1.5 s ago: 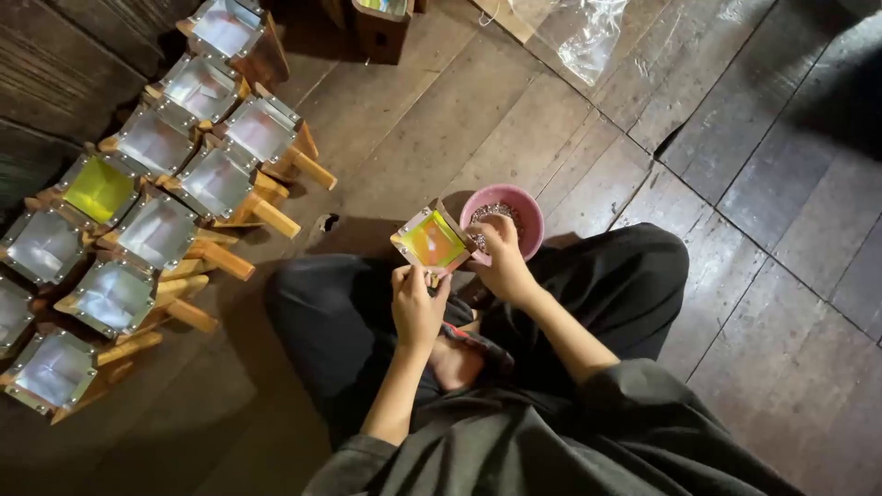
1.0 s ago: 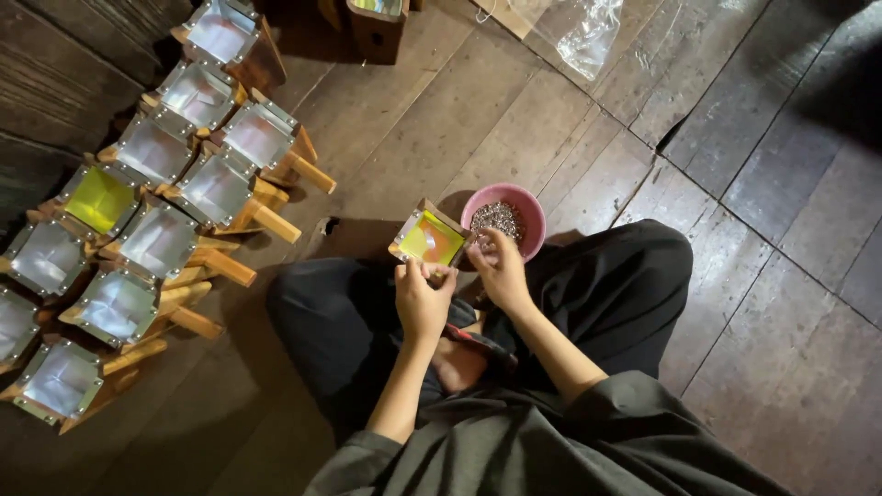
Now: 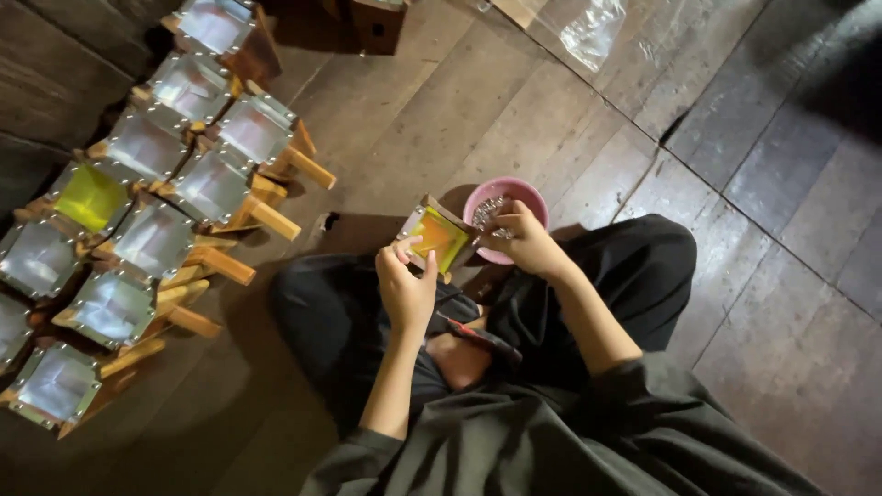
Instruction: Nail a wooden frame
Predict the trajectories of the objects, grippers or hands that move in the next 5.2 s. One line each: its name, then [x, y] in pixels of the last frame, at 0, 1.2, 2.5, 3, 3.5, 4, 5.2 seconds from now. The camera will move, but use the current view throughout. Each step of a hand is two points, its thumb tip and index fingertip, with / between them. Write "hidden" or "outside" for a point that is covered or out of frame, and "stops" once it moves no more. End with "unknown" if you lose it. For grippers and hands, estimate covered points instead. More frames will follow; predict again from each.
claw hammer with red and black handle: [466, 331] [466, 331] [466, 331] [466, 331] [466, 331] [463, 329] [550, 238]
left hand: [431, 254]/[408, 260] [455, 272]/[439, 277] [465, 261]/[442, 257] [459, 220]/[465, 218] [459, 222]/[459, 222] [464, 220]/[465, 223] [453, 225]/[466, 226]
right hand: [480, 242]/[485, 236] [460, 255]/[471, 231] [456, 237]/[462, 217] [456, 239]/[462, 215] [456, 239]/[462, 213] [476, 350]/[474, 330] [542, 280]/[545, 248]

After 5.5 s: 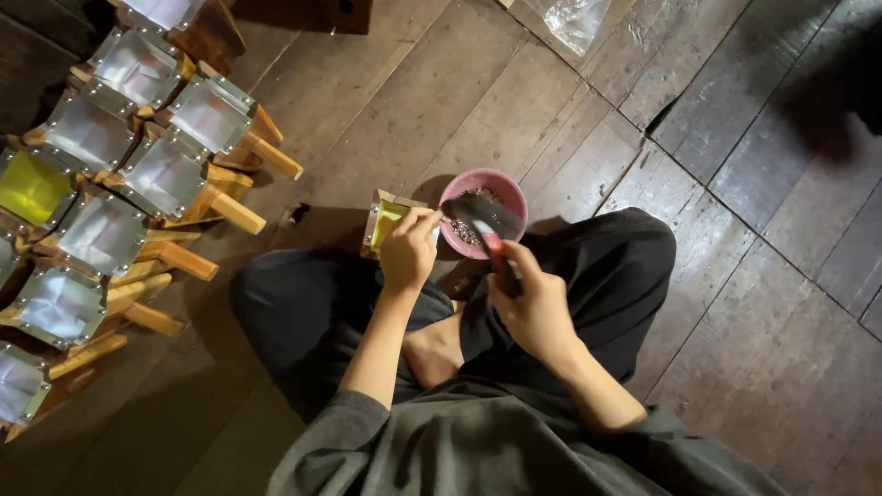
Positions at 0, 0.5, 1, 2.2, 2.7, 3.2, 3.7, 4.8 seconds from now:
claw hammer with red and black handle: [495, 248] [485, 248] [469, 313] [438, 332] stops
left hand: [433, 221]/[442, 219] [430, 223]/[439, 218] [429, 223]/[429, 191] [431, 232]/[413, 209] stops
right hand: [493, 282]/[497, 248] [487, 280]/[482, 245] [476, 347]/[458, 313] [437, 208]/[437, 204] [505, 192]/[506, 202] [471, 216]/[473, 210] [442, 224]/[440, 226] [445, 357]/[446, 353]

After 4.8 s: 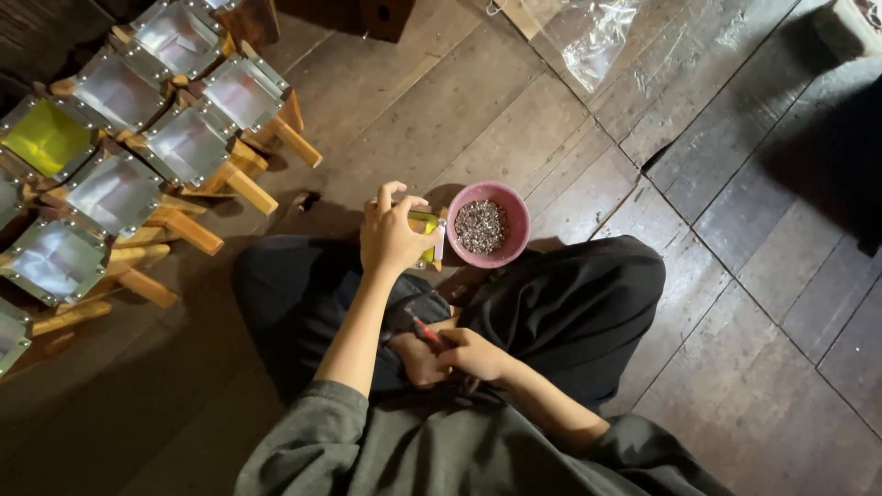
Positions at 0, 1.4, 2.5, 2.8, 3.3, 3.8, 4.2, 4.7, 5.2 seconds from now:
claw hammer with red and black handle: [433, 339] [506, 247] [446, 346] [453, 335] [433, 355] [433, 355] [433, 355] [433, 355] [453, 353]
left hand: [439, 233]/[422, 212] [438, 243]/[421, 211] [436, 224]/[448, 215] [457, 253]/[459, 258] [384, 245]/[351, 224] [385, 244]/[349, 234] [406, 263]/[380, 254] [429, 289]/[433, 288] [376, 235]/[374, 233]
right hand: [438, 359]/[438, 356] [495, 285]/[504, 253] [450, 375]/[444, 359] [452, 341]/[453, 313] [472, 291]/[454, 285] [465, 293]/[451, 291] [446, 288]/[437, 284] [430, 296]/[422, 284] [452, 374]/[462, 349]

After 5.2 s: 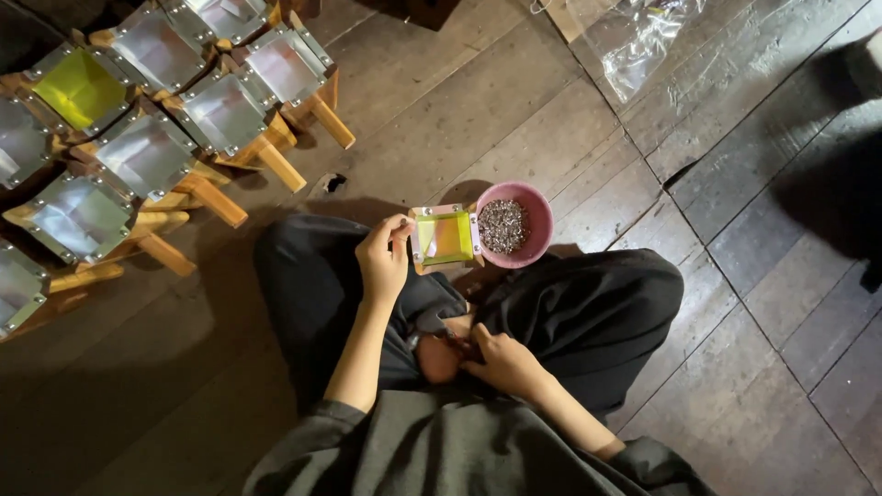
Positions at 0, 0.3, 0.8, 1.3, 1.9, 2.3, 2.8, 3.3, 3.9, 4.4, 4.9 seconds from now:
claw hammer with red and black handle: [466, 347] [460, 343] [479, 287] [472, 287] [456, 333] [458, 340] stops
left hand: [409, 221]/[407, 219] [408, 221]/[406, 219] [405, 223]/[410, 226] [411, 225]/[409, 230] [413, 235]/[409, 204] [425, 230]/[421, 213] [423, 228]/[423, 227] [359, 216]/[370, 227] [415, 234]/[391, 228] [413, 234]/[392, 226] [412, 231]/[385, 229]
right hand: [465, 368]/[476, 344] [455, 363]/[455, 347] [469, 318]/[472, 280] [467, 308]/[469, 294] [462, 358]/[453, 347] [502, 292]/[511, 290] [504, 232]/[509, 229] [504, 237]/[512, 226] [521, 235]/[525, 230] [501, 216]/[501, 216] [410, 225]/[412, 224]

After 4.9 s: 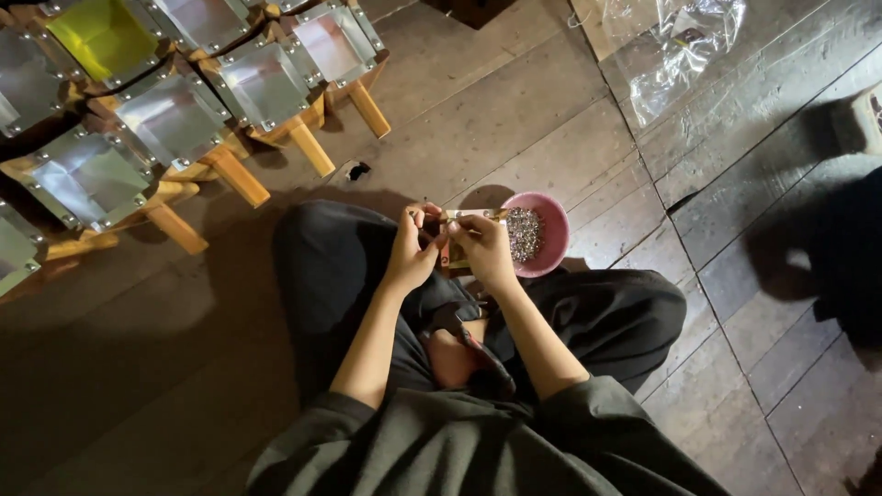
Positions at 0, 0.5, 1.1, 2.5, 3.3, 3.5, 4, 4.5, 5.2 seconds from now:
wooden frame with yellow lining: [470, 238] [470, 240] [477, 244] [474, 242] [478, 243] [482, 246] [479, 245] [473, 246] [490, 240]
claw hammer with red and black handle: [474, 344] [474, 344] [482, 357] [512, 295] [480, 351] stops
left hand: [446, 231]/[421, 227] [448, 229]/[423, 228] [455, 243]/[426, 230] [451, 241]/[422, 224] [447, 232]/[416, 224] [455, 234]/[419, 225] [451, 237]/[416, 229] [431, 245]/[406, 243] [474, 284]/[460, 272]
right hand: [449, 226]/[450, 224] [439, 229]/[449, 237] [464, 377]/[475, 369] [509, 331]/[510, 300] [505, 282]/[505, 271] [474, 241]/[480, 222] [465, 250]/[478, 226] [482, 243]/[479, 221] [513, 263]/[515, 259]

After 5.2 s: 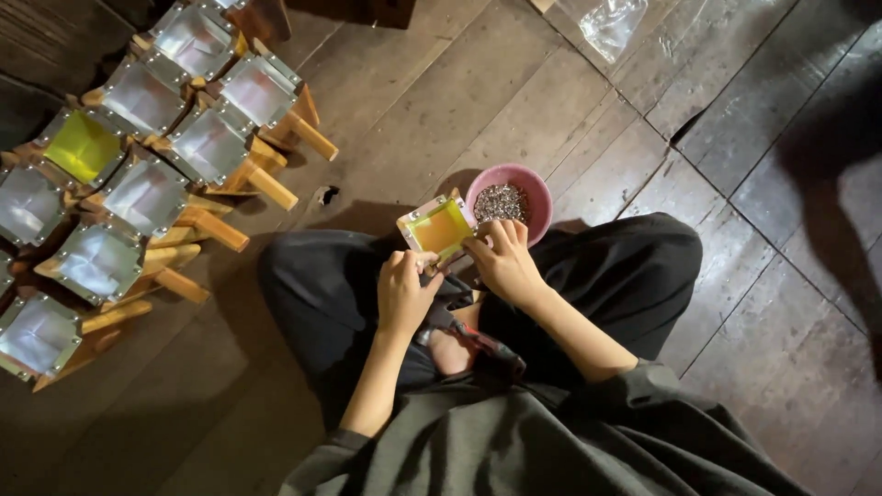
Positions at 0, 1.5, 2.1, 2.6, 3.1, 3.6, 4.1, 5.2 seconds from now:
wooden frame with yellow lining: [438, 231] [440, 232] [434, 227] [431, 221] [432, 221] [426, 212] stops
left hand: [441, 277]/[419, 270] [444, 267]/[432, 270] [453, 254]/[430, 262] [456, 249]/[444, 253] [451, 255]/[440, 254] [450, 208]/[409, 185] [458, 208]/[429, 196] [460, 189]/[455, 184]
right hand: [468, 248]/[468, 244] [471, 252]/[469, 247] [454, 245]/[476, 222] [457, 234]/[470, 201] [455, 235]/[469, 200] [454, 219]/[457, 182] stops

